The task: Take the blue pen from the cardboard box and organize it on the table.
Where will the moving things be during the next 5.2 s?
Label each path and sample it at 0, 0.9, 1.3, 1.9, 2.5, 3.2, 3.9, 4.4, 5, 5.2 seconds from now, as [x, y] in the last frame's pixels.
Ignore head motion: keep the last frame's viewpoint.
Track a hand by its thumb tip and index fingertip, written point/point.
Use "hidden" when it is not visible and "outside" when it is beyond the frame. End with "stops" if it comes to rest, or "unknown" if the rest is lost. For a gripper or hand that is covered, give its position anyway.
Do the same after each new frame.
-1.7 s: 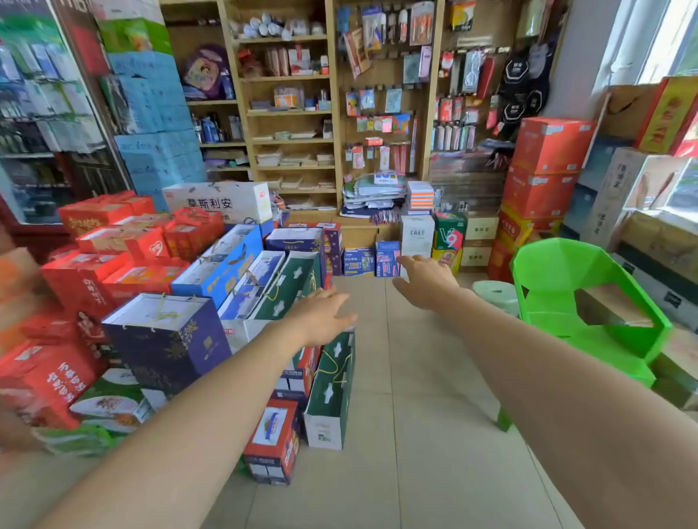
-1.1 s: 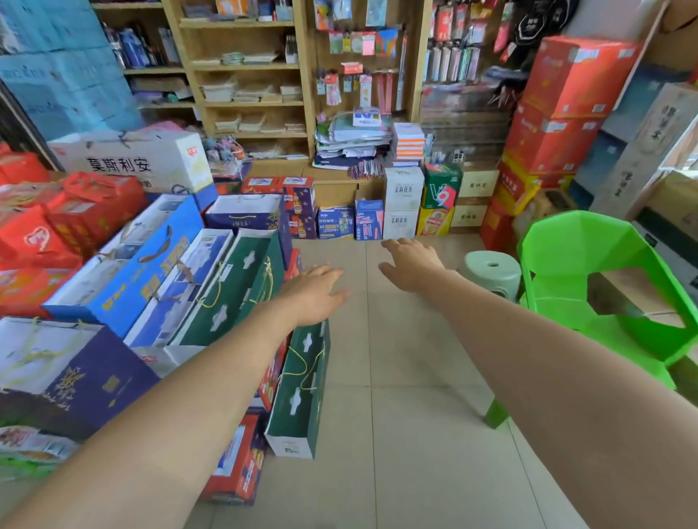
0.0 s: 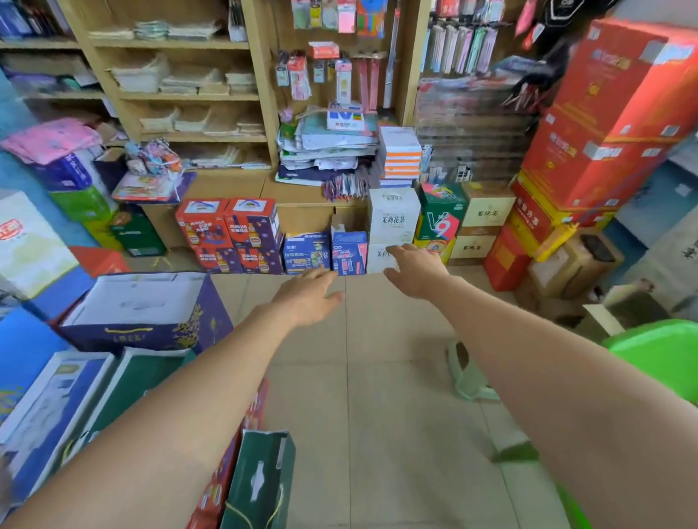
left hand: [345, 290]/[336, 265] [320, 161]/[319, 155] [324, 136]/[322, 133] [320, 117]/[319, 116] [329, 135]/[329, 136] [336, 178]/[338, 179] [338, 185]/[338, 184] [336, 185]/[336, 185] [342, 172]/[341, 174] [333, 173]/[333, 174]
right hand: [386, 265]/[391, 247] [346, 151]/[349, 144] [343, 130]/[346, 125] [338, 114]/[340, 110] [347, 129]/[347, 130] [349, 180]/[351, 182] [345, 184]/[349, 186] [344, 185]/[348, 187] [339, 181]/[340, 182] [336, 176]/[334, 178]

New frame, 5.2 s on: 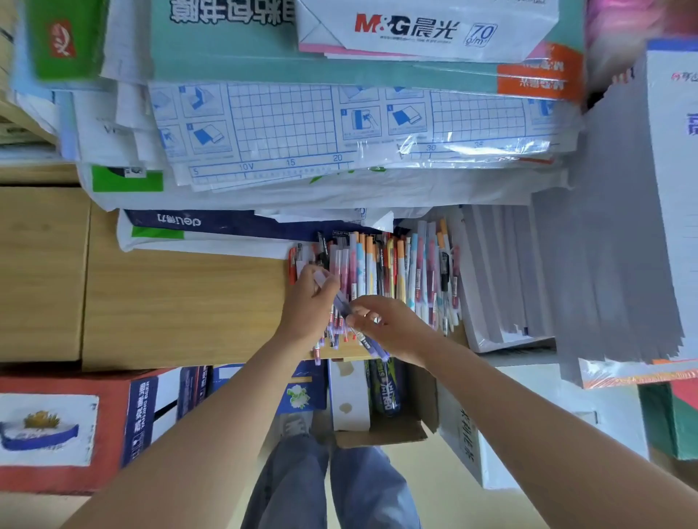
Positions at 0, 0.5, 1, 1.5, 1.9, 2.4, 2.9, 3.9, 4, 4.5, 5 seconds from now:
bunch of blue pens: [347, 311] [215, 332] outside [75, 329] [201, 320] [221, 306] [214, 309] outside outside outside outside
left hand: [337, 273]/[337, 279] [224, 304]/[216, 312] outside [108, 301]/[110, 311] [218, 300]/[223, 308] [248, 288]/[246, 297] [229, 291]/[236, 295] outside outside outside outside
right hand: [349, 315]/[342, 315] [232, 341]/[230, 330] outside [182, 321]/[186, 322] [292, 308]/[310, 314] [249, 324]/[252, 327] [285, 308]/[297, 315] outside outside outside outside

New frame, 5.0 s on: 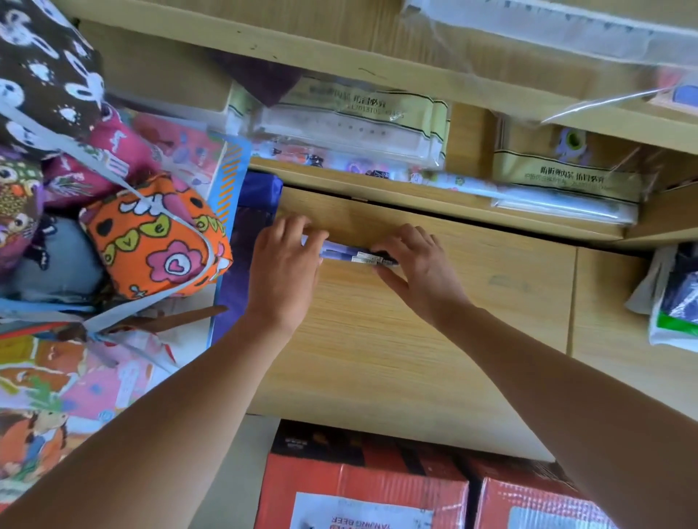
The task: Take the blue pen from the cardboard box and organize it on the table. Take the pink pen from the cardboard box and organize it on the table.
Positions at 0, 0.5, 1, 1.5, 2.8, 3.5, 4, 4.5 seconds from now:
bunch of blue pens: [344, 252] [332, 233] [340, 247] [327, 247] stops
left hand: [311, 259]/[317, 238] [308, 250]/[315, 200] [315, 263]/[317, 221] [526, 360]/[530, 348] outside outside outside outside
right hand: [377, 262]/[378, 247] [366, 243]/[369, 215] [377, 264]/[378, 233] [572, 363]/[556, 357] outside outside outside outside

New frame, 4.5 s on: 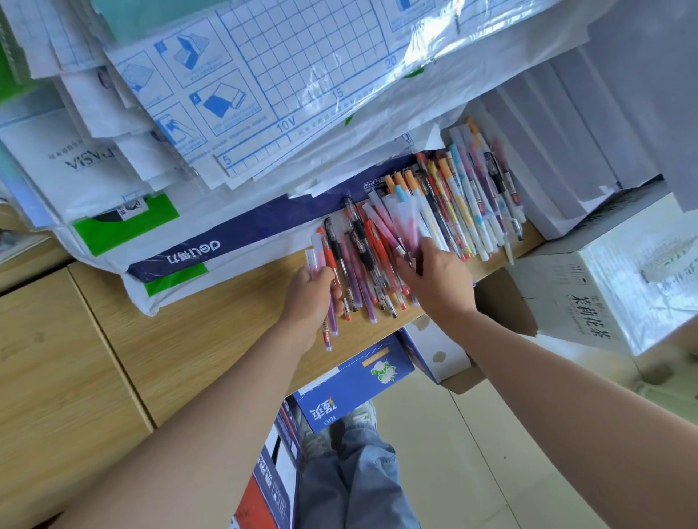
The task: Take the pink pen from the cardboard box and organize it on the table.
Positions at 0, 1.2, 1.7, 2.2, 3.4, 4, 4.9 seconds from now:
large bunch of pink pens: [323, 292] [291, 279] [179, 362] outside [22, 350] [42, 342] [44, 336]
left hand: [330, 273]/[334, 275] [267, 267]/[295, 271] [104, 372]/[124, 373] outside outside outside outside
right hand: [403, 257]/[417, 263] [288, 305]/[299, 301] [163, 404]/[174, 409] outside outside [6, 378]/outside [12, 375]/outside

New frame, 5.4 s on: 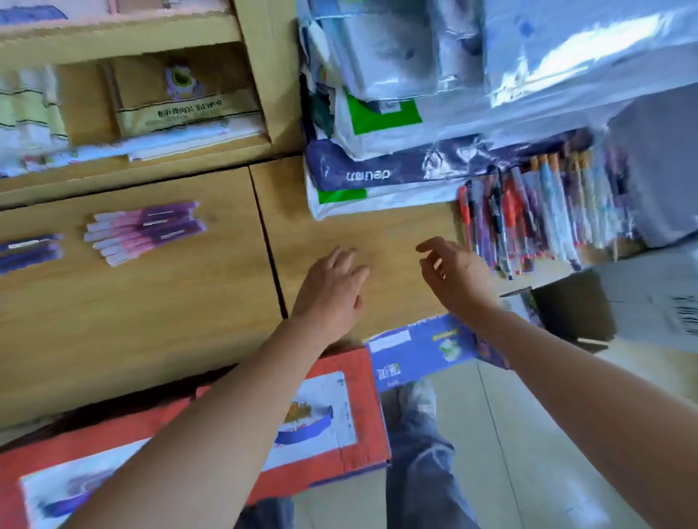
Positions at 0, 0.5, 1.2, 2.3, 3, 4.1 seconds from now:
small bunch of pink pens: [484, 229] [484, 229] [475, 224] [488, 243] [489, 245] [463, 235]
orange gel pen: [466, 218] [466, 218] [450, 216] [444, 224] stops
black gel pen: hidden [478, 221] [455, 215] [471, 221] stops
left hand: [359, 293]/[368, 262] [423, 291]/[416, 255] [451, 256]/[457, 239] [494, 215]/[485, 232] [493, 218]/[487, 234] [458, 218]/[468, 232]
right hand: [422, 261]/[416, 251] [496, 247]/[506, 241] [485, 245]/[499, 251] [548, 220]/[544, 219] [534, 216]/[543, 220] [468, 244]/[467, 257]

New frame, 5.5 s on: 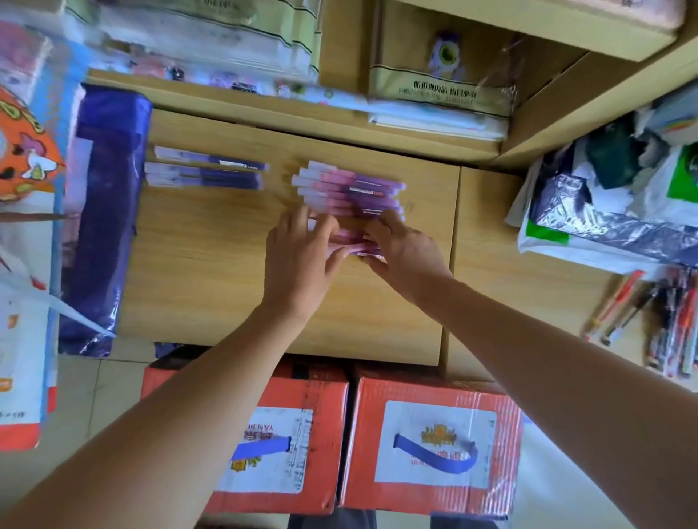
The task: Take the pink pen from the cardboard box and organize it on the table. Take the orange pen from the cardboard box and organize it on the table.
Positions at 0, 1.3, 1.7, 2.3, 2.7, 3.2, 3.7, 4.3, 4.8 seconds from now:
large bunch of pink pens: [349, 191] [356, 193] [353, 198] [354, 199] [355, 199] [326, 188] stops
small bunch of pink pens: [349, 240] [352, 219] [349, 221] [350, 221] [351, 223] [313, 206] stops
black gel pen: [631, 314] [631, 314] [631, 314] [631, 314] [631, 314] [631, 314] [631, 314] [631, 314] [618, 316]
bunch of black pens: [661, 327] [661, 327] [661, 327] [661, 327] [661, 327] [661, 327] [661, 327] [654, 315] [651, 310]
left hand: [344, 244]/[328, 231] [333, 215]/[348, 165] [336, 222]/[337, 177] [347, 230]/[342, 174] [351, 232]/[349, 169] [449, 233]/[456, 232] [603, 346]/[615, 322] [629, 334]/[616, 327] [622, 328]/[609, 320]
right hand: [362, 254]/[368, 229] [375, 225]/[382, 174] [371, 226]/[373, 175] [374, 230]/[377, 171] [378, 230]/[381, 172] [495, 246]/[480, 235] [679, 355]/[676, 343] [660, 340]/[669, 341] [658, 332]/[666, 330]

